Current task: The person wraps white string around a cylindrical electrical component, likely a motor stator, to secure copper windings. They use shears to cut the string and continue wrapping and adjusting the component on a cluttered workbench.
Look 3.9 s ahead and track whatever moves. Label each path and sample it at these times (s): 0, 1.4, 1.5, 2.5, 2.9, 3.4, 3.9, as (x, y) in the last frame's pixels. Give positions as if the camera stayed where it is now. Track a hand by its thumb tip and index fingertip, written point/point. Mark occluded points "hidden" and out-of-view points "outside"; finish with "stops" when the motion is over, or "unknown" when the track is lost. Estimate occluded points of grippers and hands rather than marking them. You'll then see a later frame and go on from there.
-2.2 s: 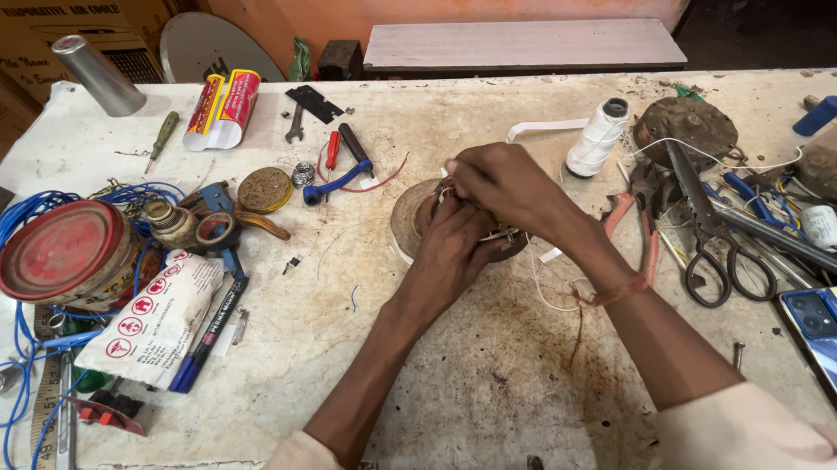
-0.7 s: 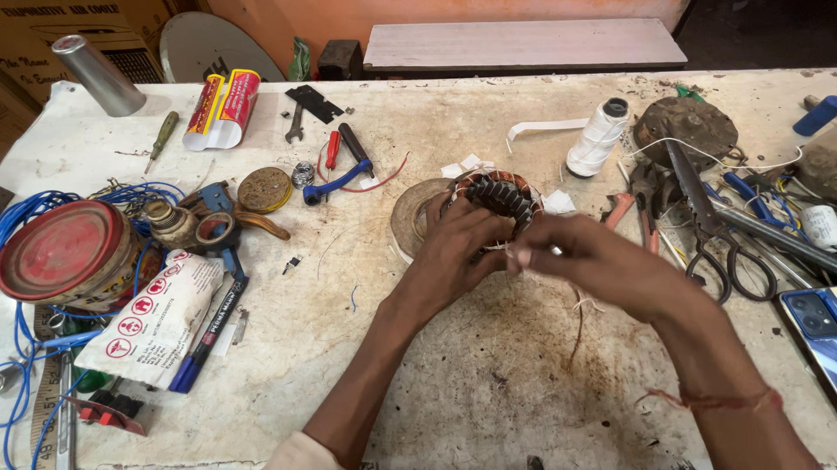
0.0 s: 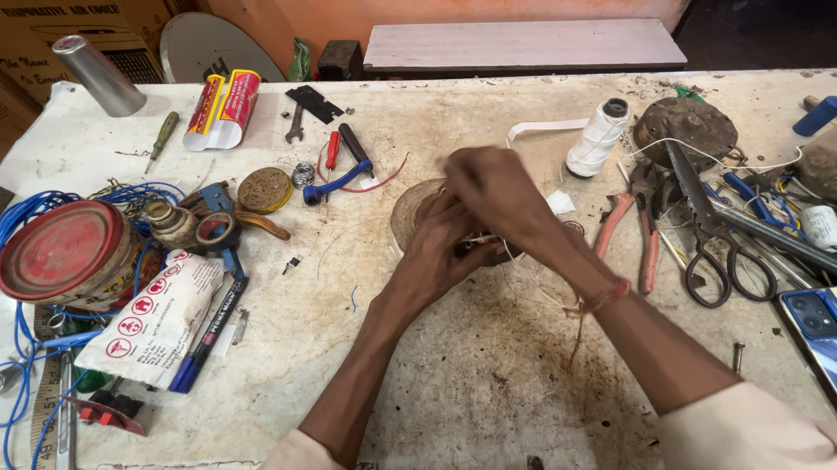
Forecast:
motor stator with copper windings: (476, 230) (447, 211) (448, 212) stops
length of white string: (543, 292) (494, 298) (497, 300) (614, 209) (614, 214) (518, 239) (489, 261)
thin copper wire needle: (578, 334) (578, 334) (578, 334) hidden hidden (515, 247) (489, 255)
left hand: (495, 254)/(492, 228) (451, 220)/(449, 216) (457, 225)/(448, 225) (471, 228)/(455, 225) (466, 238)/(458, 229) stops
right hand: (456, 156)/(460, 183) (495, 177)/(484, 202) (501, 189)/(501, 222) (716, 134)/(723, 140) (707, 138)/(723, 145) (550, 213)/(540, 219) (517, 241)/(506, 238)

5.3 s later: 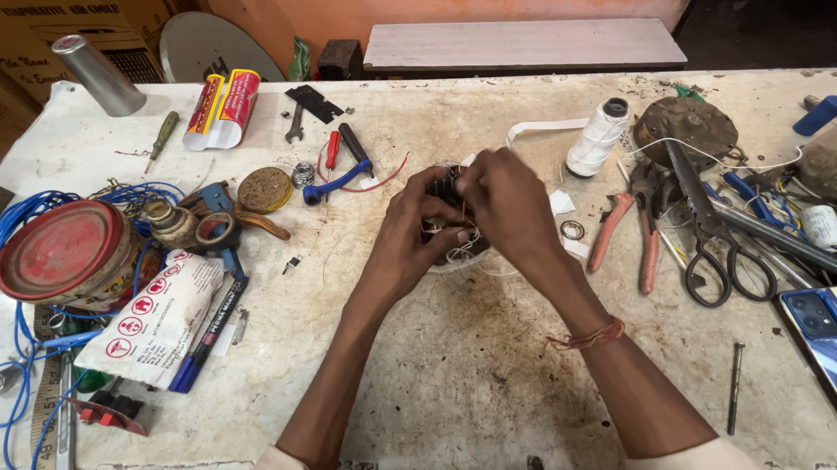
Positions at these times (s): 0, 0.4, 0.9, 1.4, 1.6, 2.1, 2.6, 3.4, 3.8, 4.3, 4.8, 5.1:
length of white string: (487, 269) (492, 268) (487, 209) (494, 222) (488, 219) (481, 225) (518, 261) (466, 215) (466, 198) (469, 198) (500, 277) (495, 277)
thin copper wire needle: (464, 206) (489, 156) hidden hidden hidden (503, 264) stops
left hand: (468, 236)/(442, 169) (468, 236)/(459, 197) (469, 237)/(464, 216) stops
right hand: (468, 183)/(474, 185) (502, 145)/(508, 144) (675, 38)/(662, 46) (657, 211)/(682, 184) (508, 230)/(524, 193) (492, 222)/(484, 226) (565, 292)/(550, 283) (404, 126)/(417, 152) (445, 87)/(458, 128) (461, 69)/(468, 119) (532, 238)/(526, 239) (493, 229)/(493, 231)

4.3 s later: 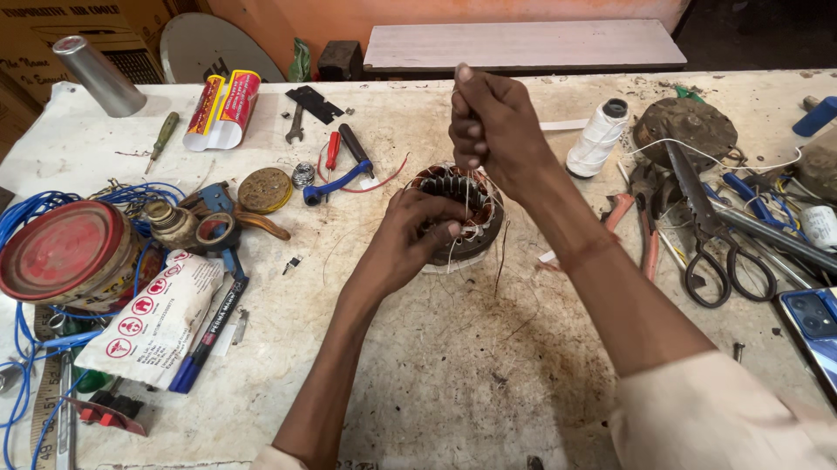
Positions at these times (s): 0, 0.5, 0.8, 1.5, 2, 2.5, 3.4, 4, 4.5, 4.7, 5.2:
length of white string: (468, 198) (500, 277) (494, 277) (471, 233) (469, 234) (481, 265) (481, 246) (497, 285) (487, 255) (495, 219) (481, 235)
left hand: (459, 232)/(461, 217) (460, 237)/(463, 220) (460, 237)/(462, 220) (460, 238)/(462, 220) (460, 237)/(463, 218) (460, 239)/(463, 221) (459, 239)/(463, 220) (460, 239)/(465, 220) (466, 242)/(468, 220) (469, 256)/(469, 224) (457, 239)/(460, 224)
right hand: (461, 70)/(467, 120) (532, 238)/(525, 240) (493, 229)/(493, 231) (478, 237)/(477, 244) (477, 242)/(477, 246) (489, 231)/(494, 229) (504, 234)/(497, 245) (596, 204)/(583, 215) (482, 244)/(477, 251) (486, 185)/(480, 202) (402, 162)/(424, 190)

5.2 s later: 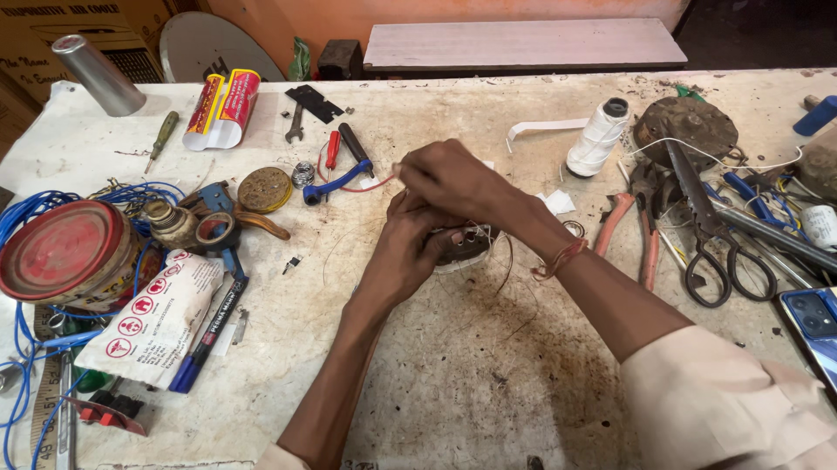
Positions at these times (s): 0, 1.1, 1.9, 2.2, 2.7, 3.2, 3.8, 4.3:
motor stator with copper windings: (454, 228) (454, 212) stops
length of white string: (481, 235) (487, 255) (510, 231) (510, 231) (510, 231) (537, 240) (482, 267) (516, 245)
thin copper wire needle: (506, 266) (506, 266) (541, 275) (523, 271) (490, 263) hidden hidden (505, 184)
right hand: (402, 162)/(424, 190) (506, 267)/(494, 273) (569, 280)/(555, 264) (574, 275)/(570, 268) (510, 280)/(508, 281) (476, 254)/(483, 251) (476, 204)/(481, 198) (546, 126)/(535, 142)

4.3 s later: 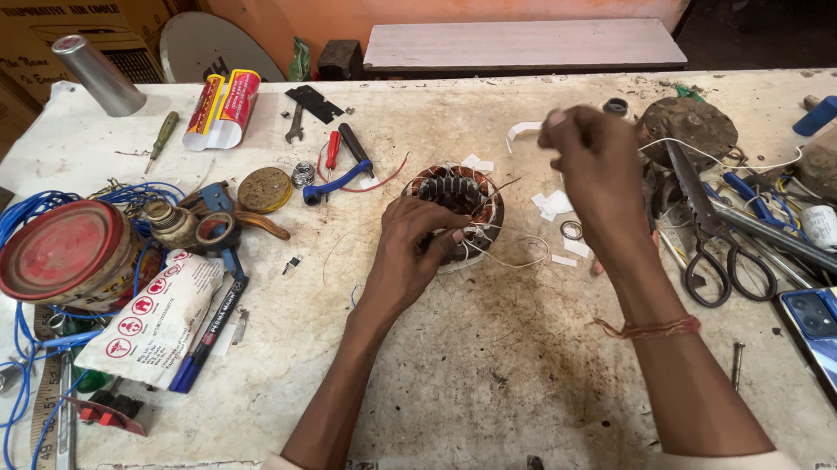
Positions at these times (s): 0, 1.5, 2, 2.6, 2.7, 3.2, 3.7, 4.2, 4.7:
length of white string: (515, 245) (504, 214) (490, 184) (462, 202) (465, 198) (470, 195) (479, 255) (453, 298) (453, 303)
thin copper wire needle: (505, 185) hidden hidden (482, 305) stops
left hand: (462, 234)/(463, 221) (460, 236)/(461, 219) (472, 242)/(463, 221) (472, 242)/(464, 228) (471, 242)/(463, 227) (467, 244)/(461, 226) (451, 219)/(452, 208) (455, 224)/(464, 239) (454, 221)/(466, 228)
right hand: (545, 127)/(535, 143) (526, 229)/(522, 236) (510, 112)/(493, 132) (415, 102)/(427, 142) (443, 87)/(453, 131) (480, 66)/(485, 109) (490, 309)/(484, 321) (479, 329)/(475, 327) (475, 254)/(471, 240)

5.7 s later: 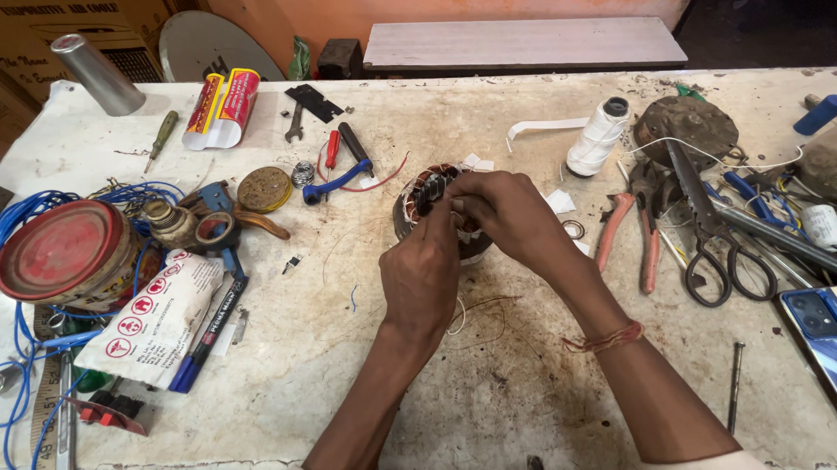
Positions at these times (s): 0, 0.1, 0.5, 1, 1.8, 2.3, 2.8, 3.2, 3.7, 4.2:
length of white string: (459, 313) (459, 313) (455, 307) (455, 303) (458, 303) (458, 303) (447, 319) (445, 316) (437, 309) (433, 311)
left hand: (447, 222)/(446, 207) (452, 219)/(451, 206) (456, 223)/(463, 224) (433, 242)/(436, 247) (434, 245)/(428, 290) (460, 218)/(471, 221) (442, 227)/(446, 214) (448, 216)/(453, 222) (428, 224)/(431, 234) (453, 205)/(425, 225)
right hand: (459, 205)/(450, 198) (456, 205)/(448, 198) (471, 233)/(469, 215) (502, 230)/(503, 225) (458, 189)/(459, 207) (459, 202)/(460, 209) (446, 207)/(443, 213) (460, 221)/(461, 208) (496, 225)/(500, 234) (477, 209)/(466, 226)

